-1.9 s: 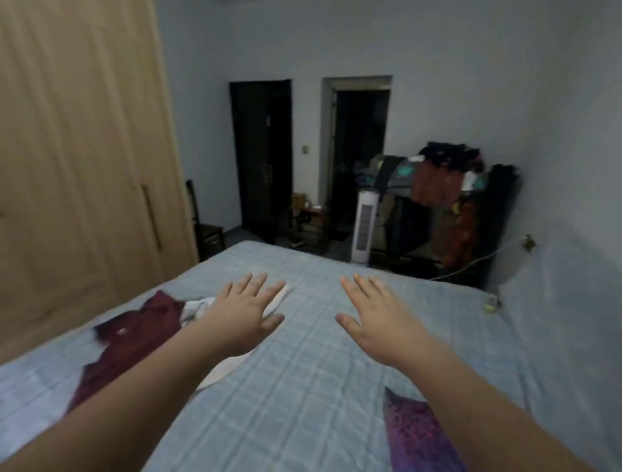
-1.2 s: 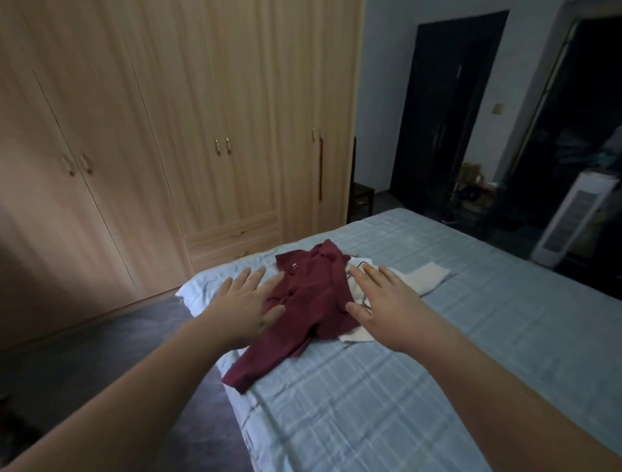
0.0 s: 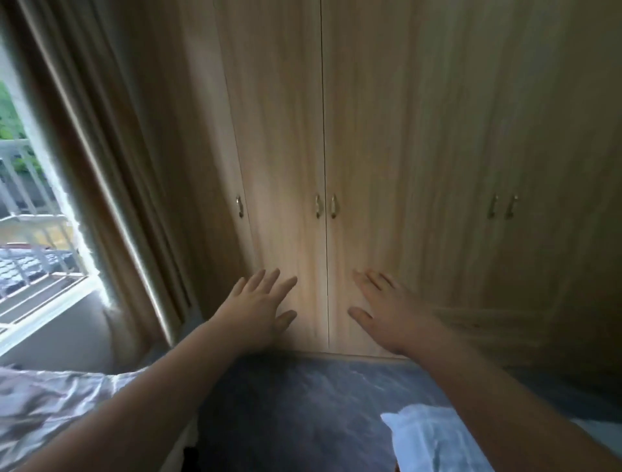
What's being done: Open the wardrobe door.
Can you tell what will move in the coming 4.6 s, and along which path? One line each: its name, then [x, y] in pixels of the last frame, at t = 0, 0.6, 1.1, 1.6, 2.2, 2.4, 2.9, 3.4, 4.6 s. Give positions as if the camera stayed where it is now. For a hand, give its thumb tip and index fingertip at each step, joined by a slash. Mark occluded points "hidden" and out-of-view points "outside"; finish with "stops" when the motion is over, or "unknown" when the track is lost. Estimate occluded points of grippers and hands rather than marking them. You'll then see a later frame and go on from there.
wooden wardrobe door (right-hinged): [369, 175] [369, 175] [369, 175] [374, 177] [416, 197] [436, 197] [414, 223] stops
wooden wardrobe door (left-hinged): [282, 175] [282, 175] [282, 175] [282, 175] [282, 175] [282, 175] [282, 175] [282, 172] [218, 199]
left hand: [294, 309]/[296, 272] [293, 222]/[292, 205] [310, 208]/[310, 196] [307, 209]/[309, 197] [339, 238]/[348, 225] [349, 238]/[361, 224] [323, 231]/[329, 216] [315, 206]/[314, 203] [214, 238]/[209, 236]
right hand: [347, 302]/[354, 266] [312, 223]/[316, 207] [326, 211]/[329, 201] [319, 206]/[327, 205] [369, 235]/[374, 226] [389, 241]/[393, 231] [343, 232]/[349, 220] [328, 214]/[331, 206] [257, 244]/[252, 232]

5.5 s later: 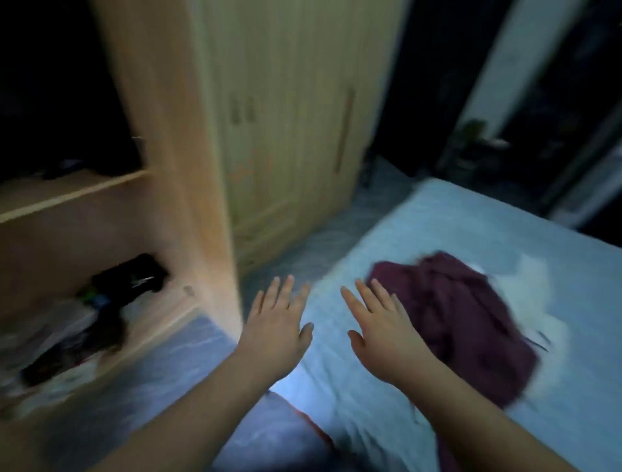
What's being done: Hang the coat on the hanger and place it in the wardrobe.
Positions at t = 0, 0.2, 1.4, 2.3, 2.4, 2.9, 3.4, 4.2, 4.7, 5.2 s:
maroon coat: [462, 321] [462, 321] [462, 321] [450, 343] [451, 342] [483, 324] [453, 327] [364, 316] [403, 256] [391, 218]
purple hanger: [533, 341] [533, 341] [533, 341] [528, 331] [533, 332] [570, 316] [474, 268] [412, 239] [505, 165] [521, 112]
left hand: [313, 319]/[306, 279] [475, 389]/[467, 342] [515, 316]/[520, 296] [523, 342]/[527, 328] [525, 340]/[528, 326] [550, 340]/[536, 319] [464, 300]/[457, 283] [396, 240]/[394, 236] [492, 147]/[490, 141] [521, 75]/[522, 68]
right hand: [351, 329]/[347, 286] [506, 408]/[501, 358] [549, 352]/[554, 332] [518, 350]/[526, 356] [523, 348]/[530, 355] [543, 328]/[539, 326] [469, 310]/[464, 299] [449, 283]/[446, 272] [518, 236]/[509, 224] [476, 227]/[470, 209]

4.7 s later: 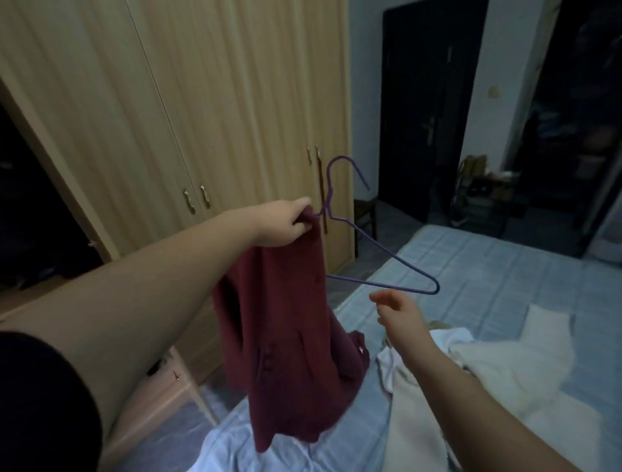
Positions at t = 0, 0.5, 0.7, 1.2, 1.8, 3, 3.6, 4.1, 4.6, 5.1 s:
maroon coat: [287, 341] [252, 304] [227, 321] [159, 399] [129, 435] [145, 455] [141, 428] [266, 394] [379, 389] [392, 372]
purple hanger: [340, 238] [316, 191] [288, 208] [176, 302] [84, 377] [61, 414] [120, 376] [276, 327] [379, 281] [406, 282]
left hand: [309, 225]/[306, 220] [279, 164]/[277, 158] [245, 180]/[243, 174] [127, 284]/[133, 277] [46, 379]/[68, 360] [26, 433]/[45, 416] [88, 379]/[87, 372] [244, 320]/[240, 313] [358, 282]/[350, 279] [399, 294]/[394, 293]
right hand: [384, 312]/[371, 298] [339, 305]/[330, 285] [288, 319]/[279, 297] [222, 365]/[233, 336] [154, 414]/[160, 385] [169, 428]/[169, 437] [239, 339]/[236, 337] [377, 311]/[372, 308] [450, 308]/[443, 304] [416, 321]/[408, 321]

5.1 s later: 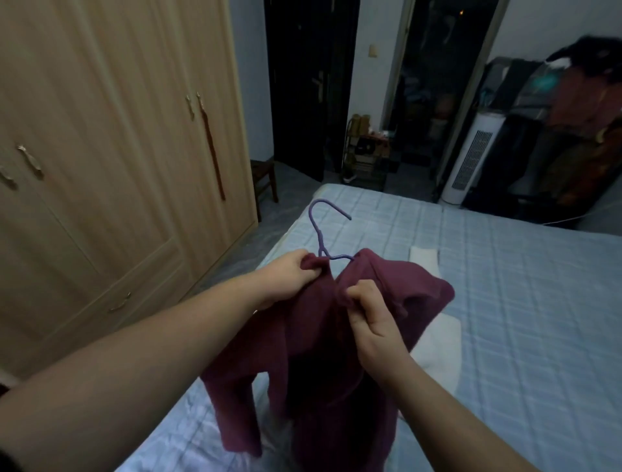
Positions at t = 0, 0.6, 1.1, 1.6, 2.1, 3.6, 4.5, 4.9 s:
maroon coat: [326, 355] [330, 319] [326, 310] [292, 337] [292, 344] [314, 325] [314, 329] [308, 319]
purple hanger: [326, 253] [317, 197] [325, 170] [305, 218] [290, 177] [288, 192] [296, 172] [297, 131]
left hand: [322, 269]/[317, 268] [295, 201]/[286, 201] [301, 172]/[292, 173] [275, 212]/[271, 214] [257, 178]/[249, 165] [274, 202]/[280, 185] [264, 171]/[270, 161] [224, 128]/[234, 139]
right hand: [348, 299]/[341, 301] [376, 309]/[373, 308] [403, 218]/[410, 214] [422, 173]/[418, 168] [409, 236]/[392, 209] [383, 215]/[377, 216] [371, 191]/[360, 209] [400, 173]/[402, 176]

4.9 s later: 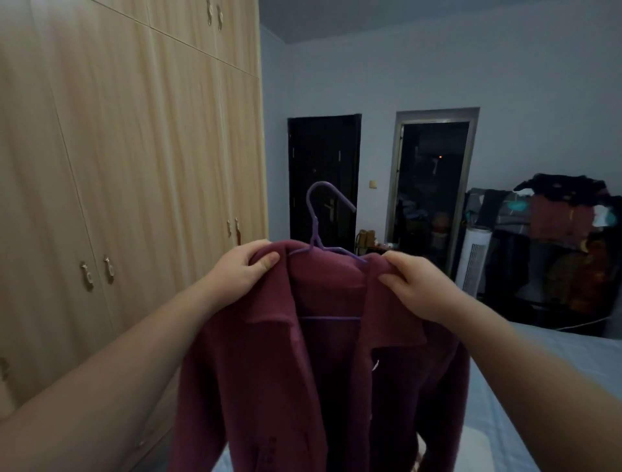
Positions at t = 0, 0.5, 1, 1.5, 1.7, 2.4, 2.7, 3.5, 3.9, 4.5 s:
maroon coat: [326, 370] [341, 369] [323, 380] [263, 373] [167, 392] hidden hidden hidden hidden outside
purple hanger: [319, 253] [339, 252] [328, 255] [246, 243] [142, 249] hidden hidden hidden hidden hidden
left hand: [281, 252]/[284, 257] [305, 276]/[304, 264] [300, 283]/[304, 271] [220, 269]/[219, 243] [103, 286]/[101, 265] unknown
right hand: [377, 275]/[378, 277] [355, 261]/[362, 268] [348, 263]/[343, 258] [288, 258]/[297, 258] [208, 255]/[219, 256] unknown

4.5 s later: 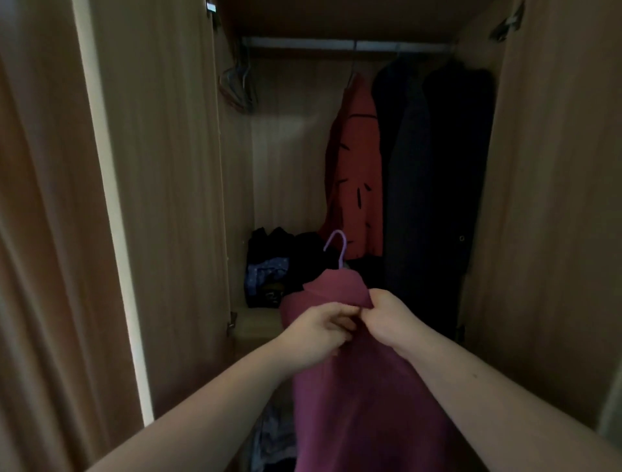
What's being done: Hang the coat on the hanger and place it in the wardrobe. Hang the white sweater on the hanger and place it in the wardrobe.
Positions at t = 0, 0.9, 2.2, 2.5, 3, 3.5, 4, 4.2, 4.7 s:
maroon coat: [360, 389] [362, 339] [329, 127] [334, 118] [340, 120] [335, 128] [338, 162] [338, 162] hidden
purple hanger: [341, 258] [366, 245] [338, 61] [341, 54] [350, 60] [341, 64] [342, 65] [342, 65] hidden
left hand: [337, 338]/[357, 316] [340, 274]/[343, 267] [306, 96]/[304, 72] [311, 94]/[309, 71] [319, 100]/[319, 79] [316, 112]/[317, 91] [355, 150]/[354, 126] [386, 186]/[388, 160] outside
right hand: [354, 308]/[347, 311] [385, 270]/[384, 274] [351, 74]/[356, 81] [355, 76]/[357, 73] [365, 77]/[366, 76] [350, 86]/[359, 71] [374, 150]/[381, 128] [416, 193]/[426, 167] outside

